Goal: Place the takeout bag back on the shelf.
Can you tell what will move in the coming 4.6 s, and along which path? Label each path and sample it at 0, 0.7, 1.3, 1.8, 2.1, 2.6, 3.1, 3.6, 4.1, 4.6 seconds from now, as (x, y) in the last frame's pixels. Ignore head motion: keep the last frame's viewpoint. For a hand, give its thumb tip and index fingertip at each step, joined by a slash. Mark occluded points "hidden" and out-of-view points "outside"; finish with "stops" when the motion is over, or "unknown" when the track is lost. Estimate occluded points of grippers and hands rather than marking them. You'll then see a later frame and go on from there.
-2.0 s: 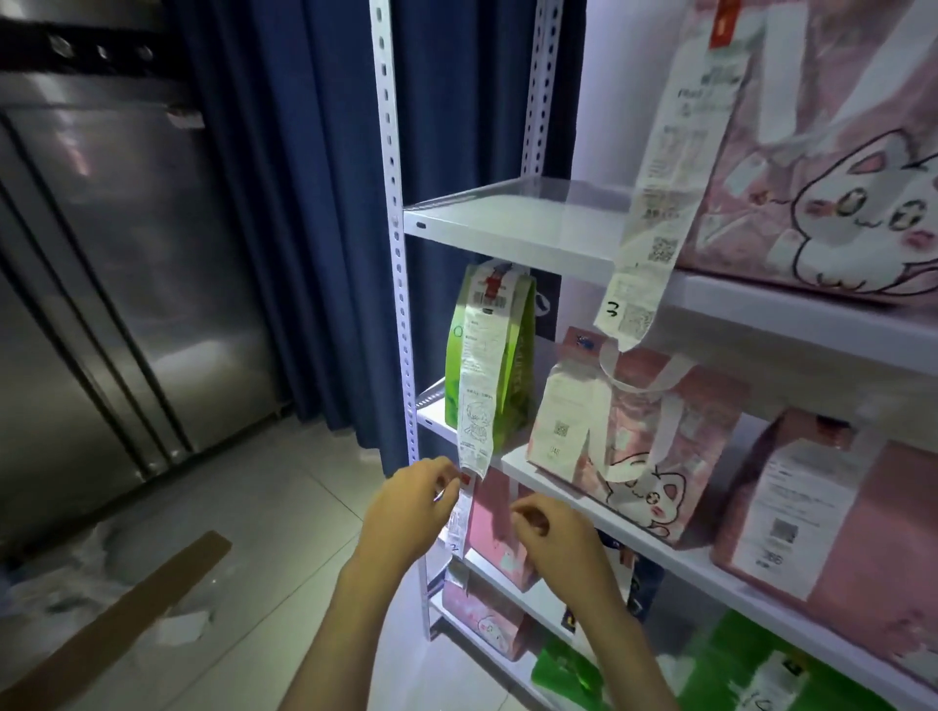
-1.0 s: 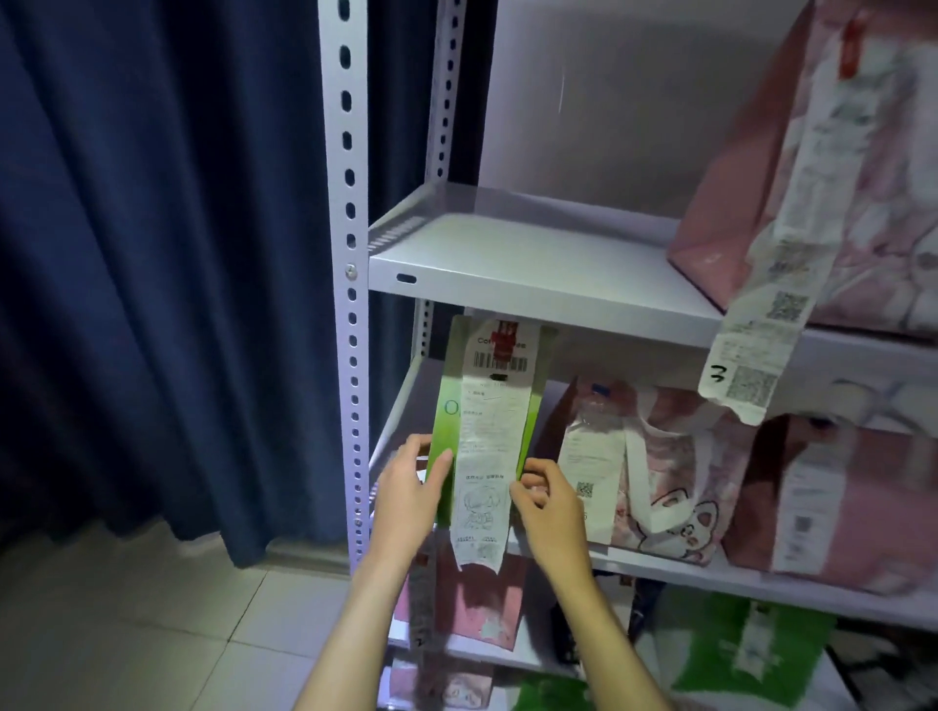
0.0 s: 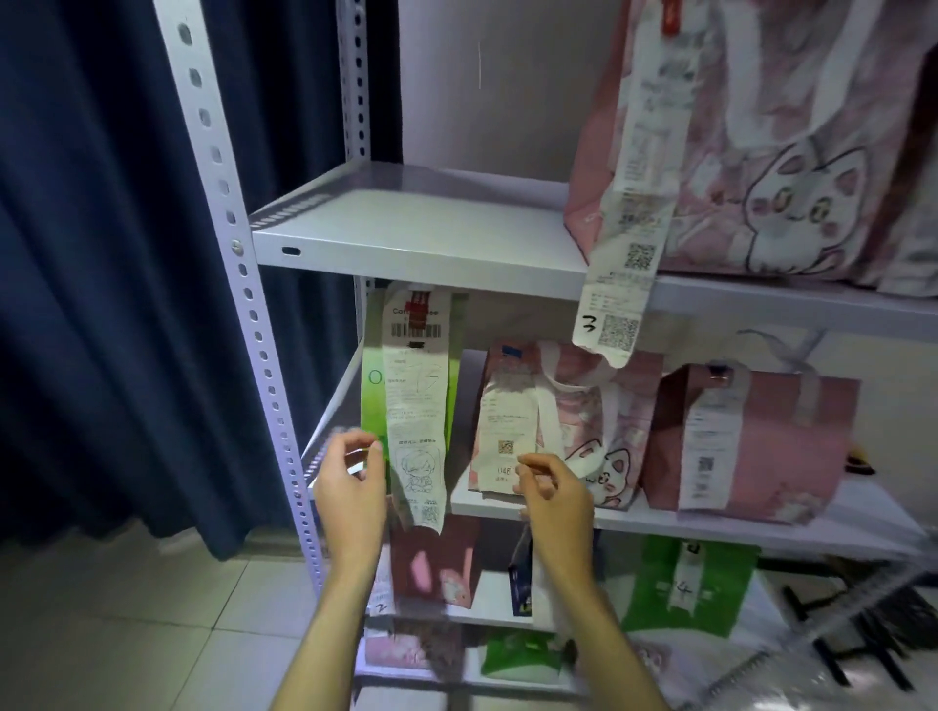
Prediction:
pink cat-print bag with receipt marked 3: (740, 139) (740, 139) (740, 139) (740, 139) (740, 139) (740, 139) (738, 147) (698, 115) (789, 132) outside
pink cat-print bag with receipt marked 1: (909, 161) (909, 161) (909, 161) (909, 161) (909, 161) (909, 161) (909, 161) (909, 161) outside (910, 178)
left hand: (377, 446)/(377, 440) (511, 443)/(506, 422) (519, 450)/(521, 426) (535, 427)/(544, 404) (589, 361)/(608, 348) (654, 183)/(626, 170) (644, 174)/(631, 169) (568, 145)/(577, 139) (667, 164)/(695, 150) (881, 216)/(893, 200)
right hand: (522, 470)/(518, 459) (629, 481)/(629, 467) (629, 480)/(632, 455) (683, 457)/(694, 434) (779, 400)/(776, 375) (874, 288)/(874, 253) (891, 265)/(884, 229) (914, 261)/(909, 229) outside outside

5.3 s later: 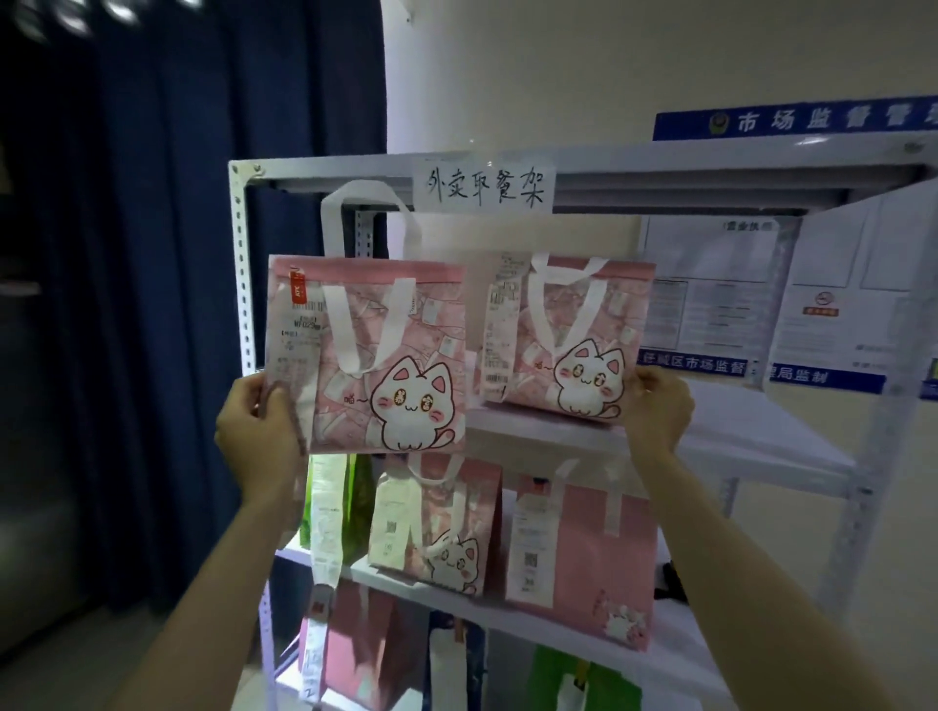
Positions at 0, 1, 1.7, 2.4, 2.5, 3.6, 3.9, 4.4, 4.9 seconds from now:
pink cat-print bag with receipt marked 3: (366, 356) (164, 333) (196, 347) (502, 387) (552, 383) (693, 360) (694, 357) (683, 353) (683, 353)
pink cat-print bag with receipt marked 1: (564, 339) (369, 320) stops
left hand: (276, 389)/(282, 383) (82, 361)/(85, 355) (108, 377)/(112, 370) (402, 415)/(408, 409) (456, 409)/(459, 404) (603, 369)/(616, 374) (606, 372)/(615, 372) (582, 427)/(585, 422) (516, 620)/(523, 617)
right hand: (637, 372)/(630, 375) (394, 340)/(391, 342) (395, 343)/(396, 345) (603, 460)/(591, 450) (656, 458)/(641, 453) (789, 413)/(784, 406) (789, 416)/(784, 409) (796, 492)/(797, 468) outside

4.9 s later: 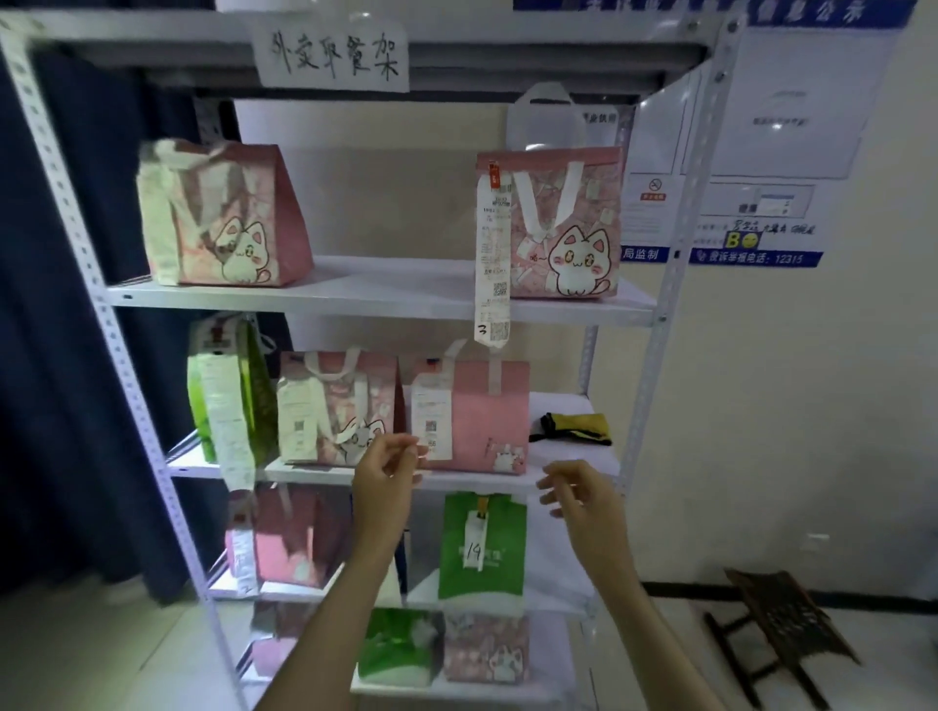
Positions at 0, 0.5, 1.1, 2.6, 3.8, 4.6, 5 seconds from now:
left hand: (413, 449)/(417, 444) (356, 482)/(358, 476) (427, 333)/(432, 329) (455, 287)/(452, 280) (365, 578)/(368, 577) (308, 507)/(313, 502) (279, 447)/(284, 437)
right hand: (561, 479)/(547, 478) (485, 515)/(469, 512) (539, 369)/(529, 355) (566, 323)/(562, 311) (462, 595)/(459, 594) (399, 509)/(395, 502) (372, 467)/(372, 451)

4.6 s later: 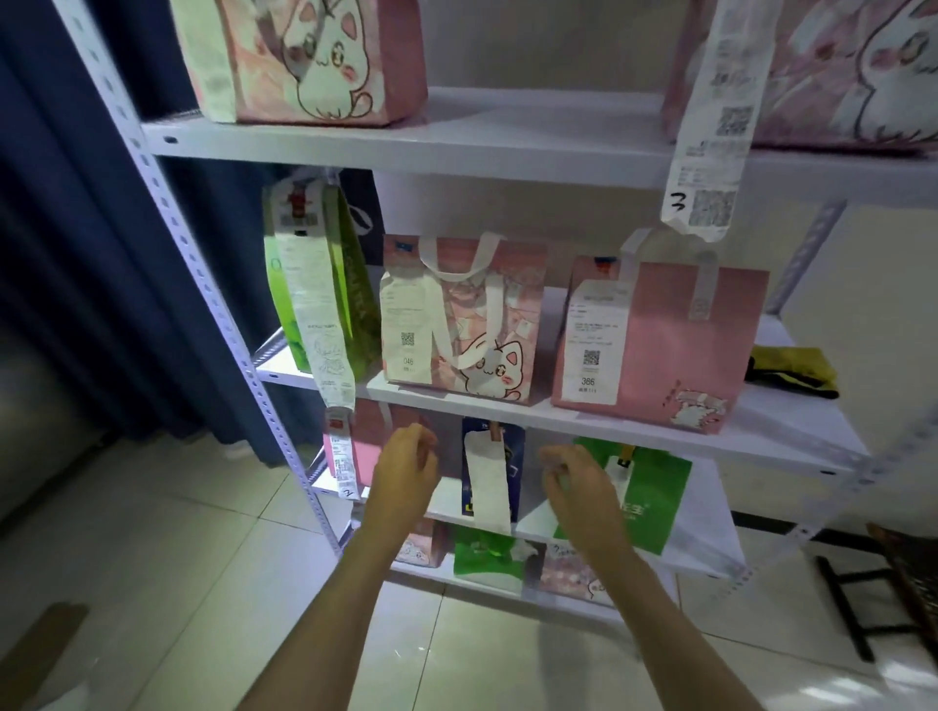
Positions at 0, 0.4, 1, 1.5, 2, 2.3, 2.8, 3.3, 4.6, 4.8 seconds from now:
pink cat-print bag with blue tape and receipt 046: (463, 318) (463, 318) (456, 315) (442, 348) (418, 512) (338, 603) (250, 571) (259, 542) (202, 557) (175, 567)
plain pink bag with receipt marked 2: (359, 447) (359, 447) (359, 447) (359, 447) (359, 447) (359, 447) (359, 447) (359, 447) (349, 456) (339, 484)
left hand: (429, 450)/(433, 444) (387, 367)/(393, 354) (398, 350)/(405, 334) (379, 367)/(378, 361) (337, 492)/(332, 498) (261, 557)/(263, 563) (194, 535)/(183, 538) (213, 512)/(222, 525) (175, 542)/(182, 546) (159, 545)/(163, 552)
right hand: (547, 467)/(540, 456) (508, 404)/(506, 381) (513, 376)/(508, 351) (524, 404)/(514, 380) (522, 558)/(509, 530) (453, 621)/(444, 598) (353, 589)/(346, 573) (347, 568)/(339, 560) (402, 481)/(396, 488) (401, 509)/(395, 515)

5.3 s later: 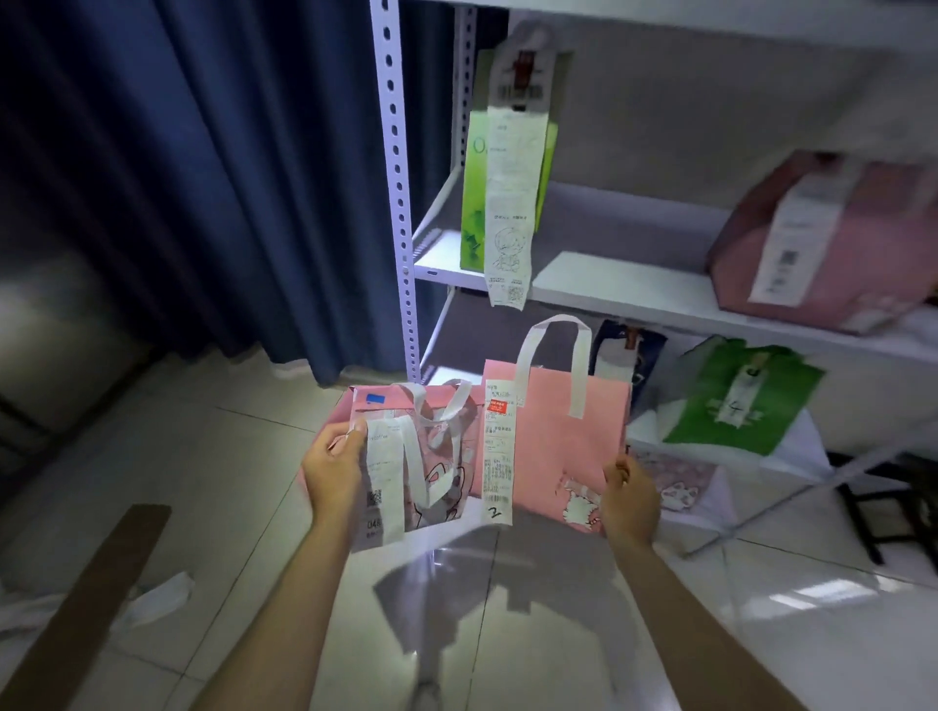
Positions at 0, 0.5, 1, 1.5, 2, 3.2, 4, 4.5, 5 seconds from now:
pink cat-print bag with blue tape and receipt 046: (403, 462) (484, 470) (478, 436) (539, 285) (595, 211) (637, 196) (614, 220) (541, 351) (483, 431)
plain pink bag with receipt marked 2: (554, 446) (699, 424) (787, 292) outside outside outside outside stops
left hand: (361, 426)/(368, 436) (407, 406)/(417, 424) (426, 377)/(438, 388) (456, 168)/(465, 187) (541, 34)/(543, 60) (590, 16)/(595, 46) (562, 75)/(569, 102) (481, 267)/(485, 284) (428, 374)/(433, 385)
right hand: (616, 466)/(608, 475) (812, 462)/(787, 463) outside outside outside outside (934, 64)/(933, 48) (632, 352)/(621, 347) (563, 432)/(564, 432)

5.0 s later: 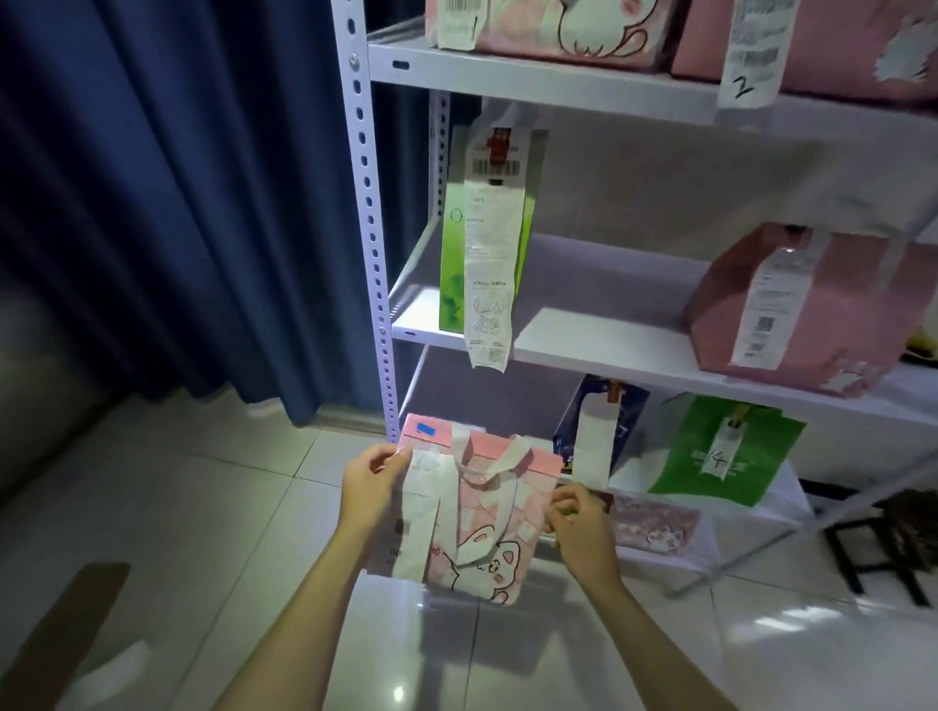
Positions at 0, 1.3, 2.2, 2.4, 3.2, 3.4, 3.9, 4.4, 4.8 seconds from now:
pink cat-print bag with blue tape and receipt 046: (466, 509) (486, 417) (482, 413) stops
left hand: (407, 450)/(412, 462) (435, 388)/(436, 392) (436, 412)/(432, 404) (434, 431)/(432, 421) (535, 493)/(537, 496) (586, 512)/(586, 514) (692, 516)/(698, 519) (686, 474)/(677, 465) (692, 460)/(692, 459)
right hand: (549, 506)/(550, 506) (540, 420)/(539, 422) (531, 428)/(533, 424) (542, 452)/(536, 444) (657, 534)/(646, 535) (712, 559)/(698, 554) (819, 560)/(802, 554) (792, 505)/(796, 486) (776, 492)/(769, 496)

